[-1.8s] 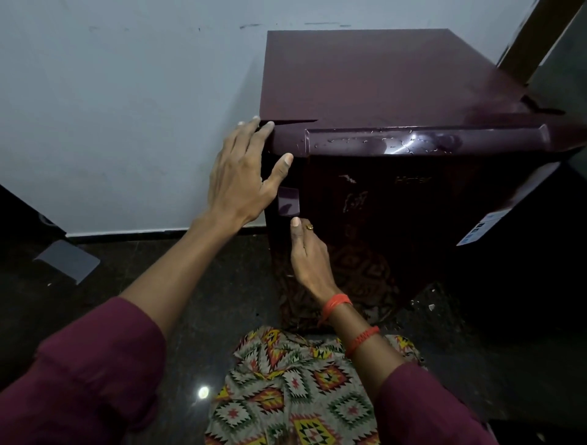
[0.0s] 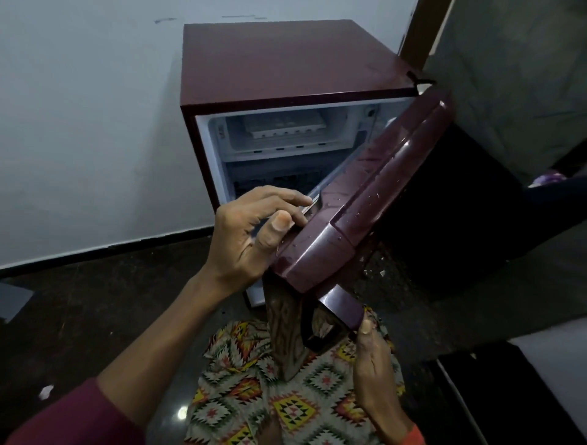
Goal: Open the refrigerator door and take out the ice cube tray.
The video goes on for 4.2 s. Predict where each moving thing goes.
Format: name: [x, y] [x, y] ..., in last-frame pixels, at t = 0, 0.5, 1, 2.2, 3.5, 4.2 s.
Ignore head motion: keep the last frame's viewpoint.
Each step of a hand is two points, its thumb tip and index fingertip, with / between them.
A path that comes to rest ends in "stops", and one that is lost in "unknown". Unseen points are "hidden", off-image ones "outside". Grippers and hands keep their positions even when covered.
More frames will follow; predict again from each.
maroon refrigerator door: hidden [442, 268] [497, 289] [542, 257] [532, 260] [369, 196]

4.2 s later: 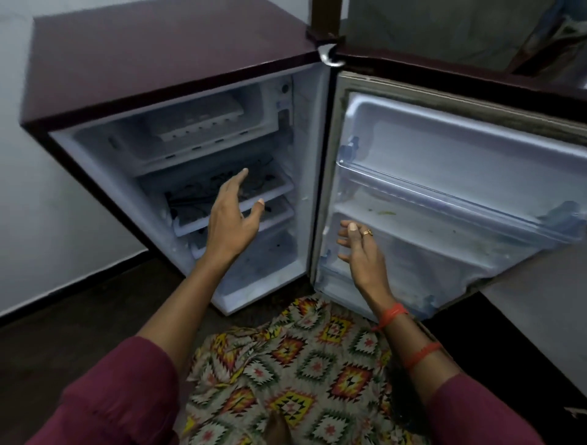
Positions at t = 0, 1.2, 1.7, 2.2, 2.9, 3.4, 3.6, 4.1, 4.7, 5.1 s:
white ice cube tray: [194, 116] [194, 116] [195, 117] [197, 119] [204, 124] [212, 139] [218, 151] [250, 190] [326, 250] [413, 307]
left hand: [260, 199]/[245, 169] [159, 130]/[151, 128] unknown
right hand: [353, 225]/[342, 224] [232, 103]/[233, 105] unknown

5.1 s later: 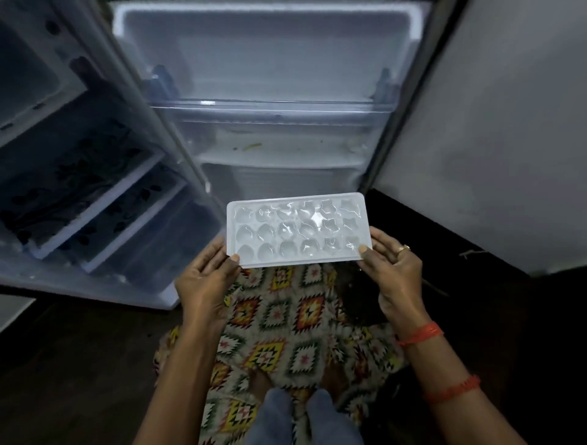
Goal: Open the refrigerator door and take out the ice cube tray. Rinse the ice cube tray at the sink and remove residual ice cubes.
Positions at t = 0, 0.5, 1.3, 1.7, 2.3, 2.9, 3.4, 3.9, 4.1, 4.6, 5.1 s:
white ice cube tray: [298, 229] [441, 254] outside outside outside outside outside outside outside outside outside
left hand: [238, 257]/[223, 241] [372, 256]/[358, 235] [575, 256]/[571, 235] outside outside outside outside outside outside outside outside
right hand: [360, 248]/[368, 231] [505, 300]/[518, 287] outside outside outside outside outside outside outside outside outside

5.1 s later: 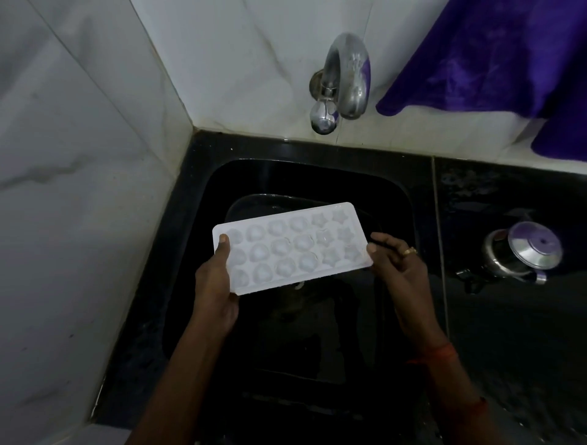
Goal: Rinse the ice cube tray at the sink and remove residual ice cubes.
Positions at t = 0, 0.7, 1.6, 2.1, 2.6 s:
white ice cube tray: [292, 248] [289, 236] [282, 220] [293, 214] [317, 208]
left hand: [226, 235]/[243, 243] [227, 227]/[240, 234] [223, 216]/[234, 224] [237, 209]/[247, 218] [265, 199]/[275, 209]
right hand: [368, 248]/[372, 238] [324, 110]/[321, 118] [323, 120]/[328, 121] unknown

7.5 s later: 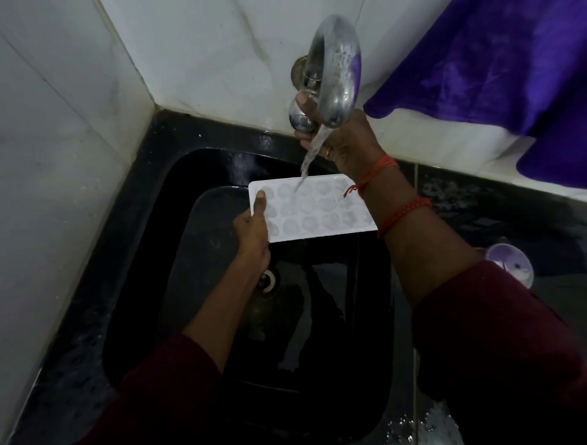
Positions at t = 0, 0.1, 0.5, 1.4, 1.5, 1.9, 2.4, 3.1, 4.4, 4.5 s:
white ice cube tray: [314, 207] [314, 207] [310, 208] [269, 234] [264, 238] [241, 256] [243, 295] [250, 328] stops
left hand: [265, 194]/[271, 211] [266, 194]/[272, 211] [260, 195]/[268, 210] [211, 227]/[224, 239] [206, 232]/[219, 243] [178, 252]/[192, 263] [175, 290]/[190, 301] [179, 321]/[196, 332] stops

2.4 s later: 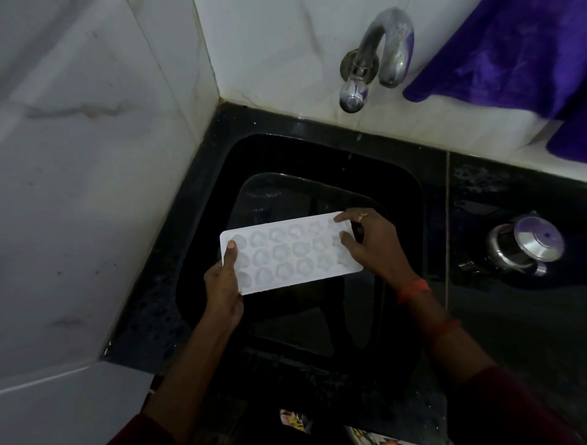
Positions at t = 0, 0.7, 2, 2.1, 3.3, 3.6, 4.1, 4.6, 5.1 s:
white ice cube tray: [292, 252] [299, 277] [302, 277] stops
left hand: [237, 242]/[247, 254] [242, 264]/[254, 277] [243, 262]/[256, 273] [243, 263]/[256, 274] [242, 259]/[254, 271] stops
right hand: [343, 237]/[338, 222] [351, 263]/[350, 252] [353, 265]/[353, 246] [356, 263]/[354, 245] [361, 265]/[358, 251] [357, 278]/[360, 264] [349, 287]/[359, 269] [346, 287]/[358, 268] [345, 289]/[360, 273]

